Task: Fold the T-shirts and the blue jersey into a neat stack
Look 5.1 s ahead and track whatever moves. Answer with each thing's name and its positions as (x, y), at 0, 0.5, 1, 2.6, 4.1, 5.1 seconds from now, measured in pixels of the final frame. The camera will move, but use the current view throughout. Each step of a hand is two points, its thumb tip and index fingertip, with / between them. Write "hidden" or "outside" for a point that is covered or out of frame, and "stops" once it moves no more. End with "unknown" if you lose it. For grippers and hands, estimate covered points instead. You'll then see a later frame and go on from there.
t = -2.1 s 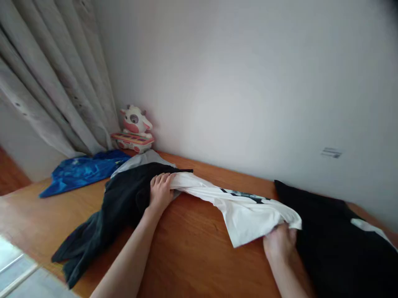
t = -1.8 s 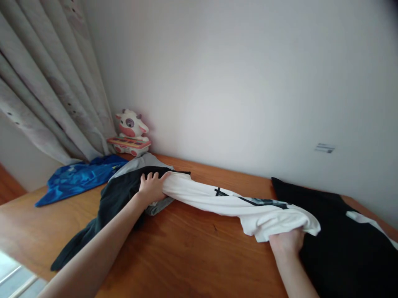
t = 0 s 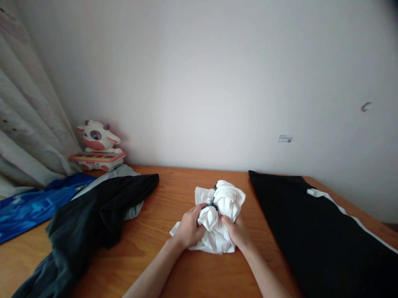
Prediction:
white T-shirt with dark print: (215, 215) (209, 208) (208, 226) (209, 224) (200, 222) (191, 229)
left hand: (207, 224)/(210, 206) (189, 209)/(189, 205) (205, 228)/(208, 214) (191, 212)/(191, 228) (196, 213)/(192, 222) (177, 195)/(175, 192)
right hand: (220, 214)/(218, 210) (235, 204)/(237, 202) unknown

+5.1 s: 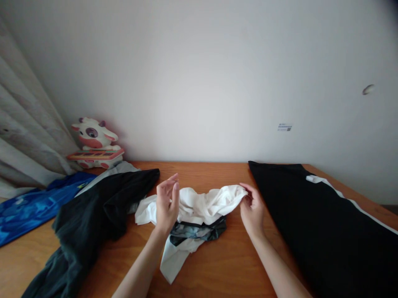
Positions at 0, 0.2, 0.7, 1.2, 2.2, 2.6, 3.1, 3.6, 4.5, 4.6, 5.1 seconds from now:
white T-shirt with dark print: (194, 219) (195, 220) (193, 211) (192, 214) (192, 217) (194, 220) (194, 219) (195, 221) (195, 218) (195, 220) (200, 209)
left hand: (179, 187)/(176, 184) (198, 203)/(192, 194) (164, 182)/(165, 187) (171, 190)/(171, 188) (166, 190)/(169, 189) (173, 206)/(176, 196) (170, 190)/(170, 190) (175, 207)/(177, 204) (169, 186)/(170, 189) (170, 191)/(168, 200) (164, 183)/(159, 178)
right hand: (238, 192)/(241, 186) (231, 193)/(231, 188) (246, 190)/(245, 197) (256, 188)/(253, 187) (239, 194)/(237, 189) (237, 202)/(239, 202) (248, 196)/(242, 187) (236, 202)/(233, 203) unknown

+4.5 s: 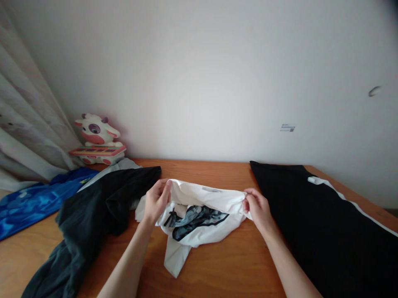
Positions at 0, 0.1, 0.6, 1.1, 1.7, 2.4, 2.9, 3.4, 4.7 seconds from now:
white T-shirt with dark print: (197, 216) (197, 218) (202, 208) (203, 208) (200, 203) (204, 199) (206, 205) stops
left hand: (172, 183)/(172, 187) (173, 189)/(170, 198) (166, 181)/(162, 175) (191, 203)/(193, 196) (184, 194)/(181, 198) (193, 205)/(193, 204) (204, 203)/(208, 202) (198, 195)/(195, 204) unknown

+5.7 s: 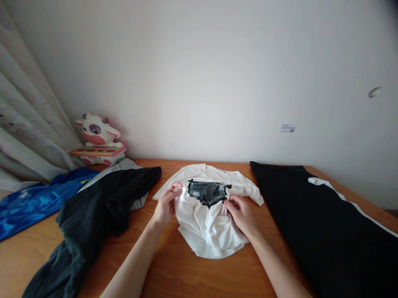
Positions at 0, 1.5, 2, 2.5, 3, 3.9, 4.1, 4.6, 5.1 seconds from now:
white T-shirt with dark print: (208, 209) (210, 232) (210, 233) (207, 230) (195, 234) (195, 231) (194, 232) (193, 229) (194, 226)
dark charcoal T-shirt: (96, 214) (96, 214) (96, 214) (96, 214) (66, 216) (75, 208) stops
left hand: (181, 191)/(180, 188) (182, 195)/(179, 202) (178, 193)/(173, 193) (169, 197)/(164, 189) (140, 198)/(135, 194) (150, 210)/(149, 200) (152, 215)/(152, 207) (164, 187)/(164, 188) (178, 182)/(177, 179)
right hand: (225, 200)/(226, 204) (236, 196)/(242, 212) (240, 203)/(239, 195) (235, 203)/(231, 198) (219, 208)/(218, 200) (240, 203)/(244, 202) (241, 204)/(242, 204) (242, 205)/(234, 192) (239, 197)/(238, 192)

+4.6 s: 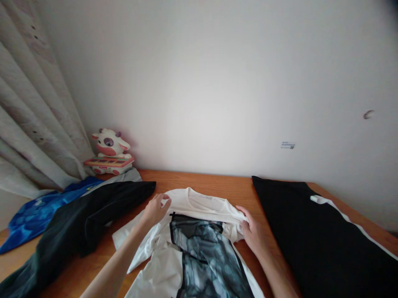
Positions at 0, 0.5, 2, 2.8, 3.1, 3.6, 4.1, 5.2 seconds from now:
white T-shirt with dark print: (195, 244) (196, 242) (202, 231) (203, 231) (203, 230) (206, 232) stops
left hand: (168, 200)/(168, 200) (182, 195)/(180, 192) (190, 188)/(188, 182) (185, 204)/(182, 195) (183, 201)/(181, 195) (184, 201)/(181, 195) (177, 201)/(172, 194) (171, 194)/(167, 187)
right hand: (244, 221)/(236, 208) (241, 214)/(239, 208) (225, 196)/(224, 191) (250, 206)/(254, 211) (258, 191)/(260, 195) (262, 206)/(264, 206) (267, 191)/(270, 189) (276, 206)/(278, 202)

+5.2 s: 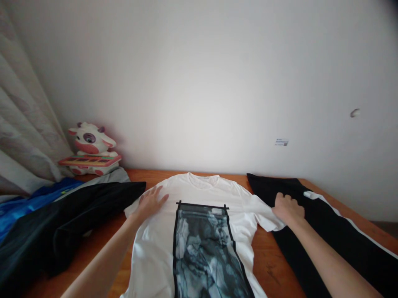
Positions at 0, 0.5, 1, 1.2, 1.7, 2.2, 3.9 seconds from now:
white T-shirt with dark print: (200, 235) (200, 234) (200, 230) (200, 232) (200, 239) (201, 245) (204, 221)
left hand: (163, 195)/(159, 187) (151, 200)/(154, 195) (151, 192)/(152, 190) (152, 196)/(150, 202) (152, 235)/(142, 244) outside/(153, 275) (164, 235)/(168, 236)
right hand: (272, 204)/(274, 200) (241, 205)/(244, 197) (241, 197)/(243, 192) (246, 199)/(247, 201) (276, 231)/(270, 221) (242, 277)/(234, 278) (221, 271)/(222, 253)

